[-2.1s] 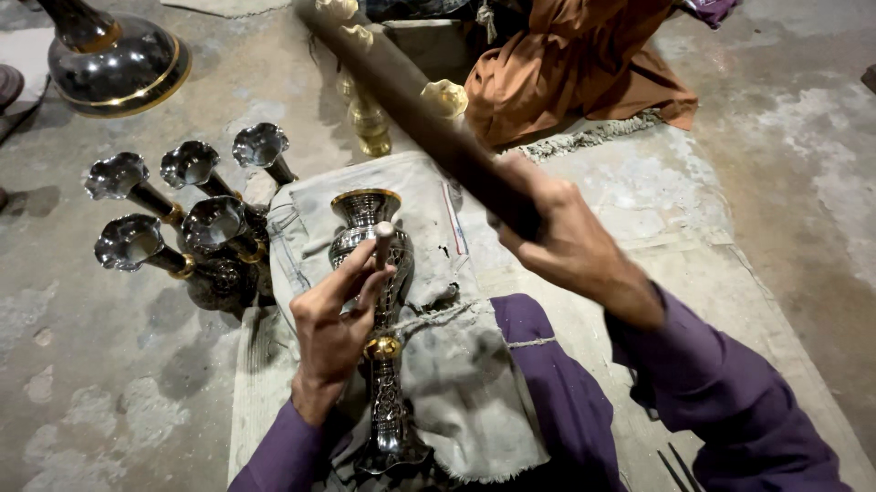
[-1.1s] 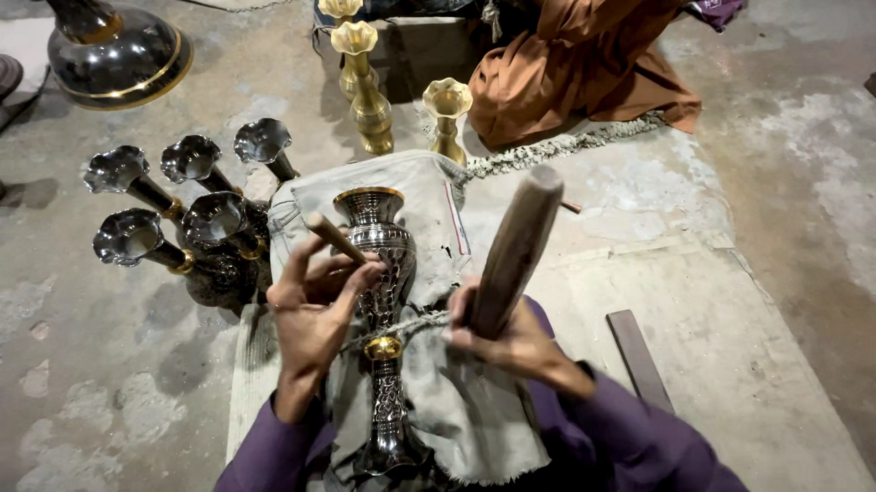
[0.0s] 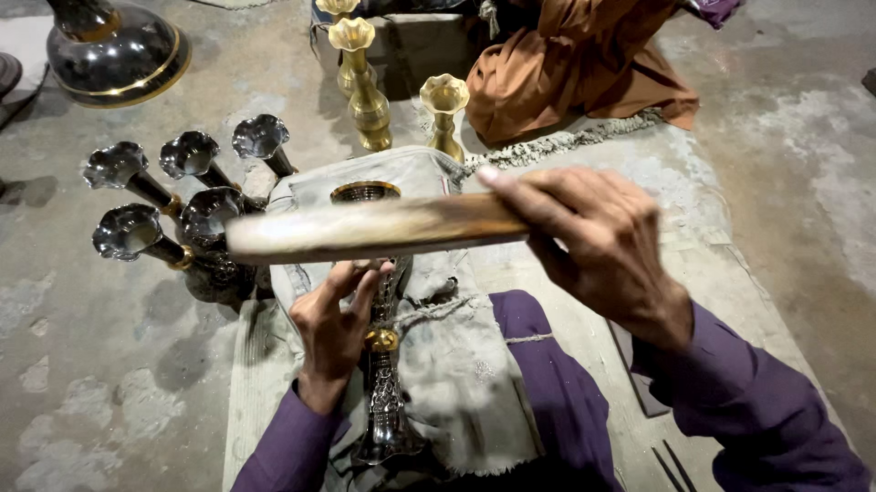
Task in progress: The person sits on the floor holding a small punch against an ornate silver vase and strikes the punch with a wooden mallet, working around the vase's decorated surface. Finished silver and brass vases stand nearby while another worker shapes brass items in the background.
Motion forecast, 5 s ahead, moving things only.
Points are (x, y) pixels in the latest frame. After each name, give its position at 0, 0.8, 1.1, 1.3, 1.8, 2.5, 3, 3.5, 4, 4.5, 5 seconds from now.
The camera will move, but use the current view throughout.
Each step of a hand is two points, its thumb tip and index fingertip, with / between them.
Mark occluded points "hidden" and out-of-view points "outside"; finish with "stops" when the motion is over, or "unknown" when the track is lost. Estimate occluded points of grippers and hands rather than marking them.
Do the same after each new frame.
flat wooden mallet stick: (418, 224) (429, 200) (437, 185) (438, 186) (419, 186) (417, 204) (423, 191) (415, 211) (471, 192) (471, 210) (518, 206)
small engraving punch: (364, 265) (365, 249) (366, 248) (368, 246) (369, 243) (369, 245) (380, 250) (390, 250) (413, 237) (420, 242) (365, 253)
left hand: (378, 272)/(359, 252) (375, 266)/(361, 238) (376, 266)/(360, 236) (375, 266)/(362, 237) (377, 265)/(364, 237) (376, 266)/(364, 237) (388, 269)/(372, 237) (392, 269)/(381, 239) (403, 268)/(406, 229) (412, 266)/(420, 231) (381, 261)/(369, 235)
right hand: (517, 213)/(497, 179) (532, 201)/(518, 156) (532, 202)/(512, 155) (534, 192)/(523, 148) (509, 189)/(494, 145) (485, 189)/(440, 163) (500, 222)/(465, 171) (513, 194)/(481, 165) (540, 224)/(524, 181) (539, 255)/(522, 212) (482, 309)/(490, 289)

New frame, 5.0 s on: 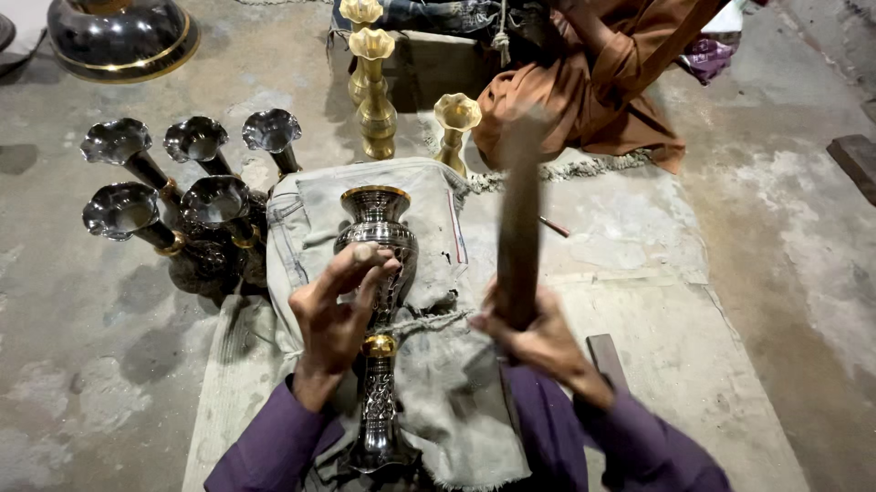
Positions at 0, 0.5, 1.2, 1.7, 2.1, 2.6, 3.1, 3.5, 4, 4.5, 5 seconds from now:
flat wooden mallet stick: (519, 225) (487, 221) (428, 229) (458, 221) (460, 205) (403, 185) (398, 192) (451, 219) (408, 207) (382, 196) (495, 149)
small engraving punch: (367, 256) (359, 269) (361, 263) (362, 259) (368, 253) (369, 251) (367, 249) (369, 254) (366, 260) (372, 260) (390, 246)
left hand: (382, 265)/(373, 239) (376, 270)/(365, 257) (381, 271)/(362, 251) (383, 265)/(366, 249) (385, 266)/(363, 242) (381, 264)/(365, 238) (378, 263)/(361, 237) (380, 267)/(363, 244) (381, 269)/(363, 246) (377, 275)/(365, 253) (393, 266)/(384, 232)
right hand: (475, 323)/(483, 304) (539, 239)/(512, 204) (533, 221)/(507, 174) (548, 214)/(524, 176) (556, 198)/(543, 151) (519, 207)/(503, 147) (505, 210)/(492, 155) (500, 206)/(454, 177) (503, 221)/(475, 171) (506, 213)/(487, 169) (536, 232)/(544, 179)

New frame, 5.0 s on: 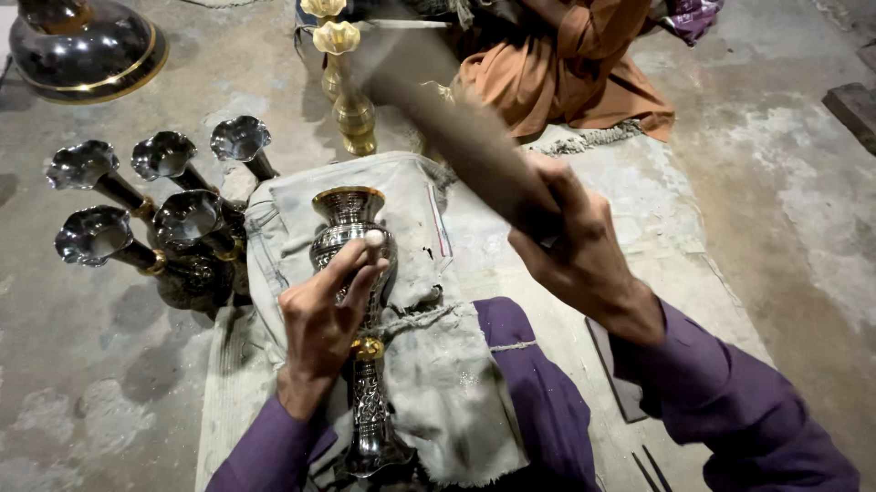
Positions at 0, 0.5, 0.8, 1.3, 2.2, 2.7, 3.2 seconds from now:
flat wooden mallet stick: (465, 139) (521, 211) (562, 255) (520, 198) (534, 216) (514, 235) (557, 240)
small engraving punch: (372, 247) (320, 241) (304, 199) (377, 214) (410, 224) (412, 227) (415, 232)
left hand: (378, 267)/(365, 234) (339, 243)/(334, 232) (326, 236)/(298, 178) (374, 249)/(374, 191) (391, 257)/(407, 211) (390, 259)/(410, 211) (390, 259)/(414, 218)
right hand: (516, 221)/(518, 166) (543, 263)/(539, 230) (472, 333)/(488, 312) (517, 279)/(533, 225) (564, 273)/(557, 216) (563, 283)/(559, 219) (544, 291)/(570, 227)

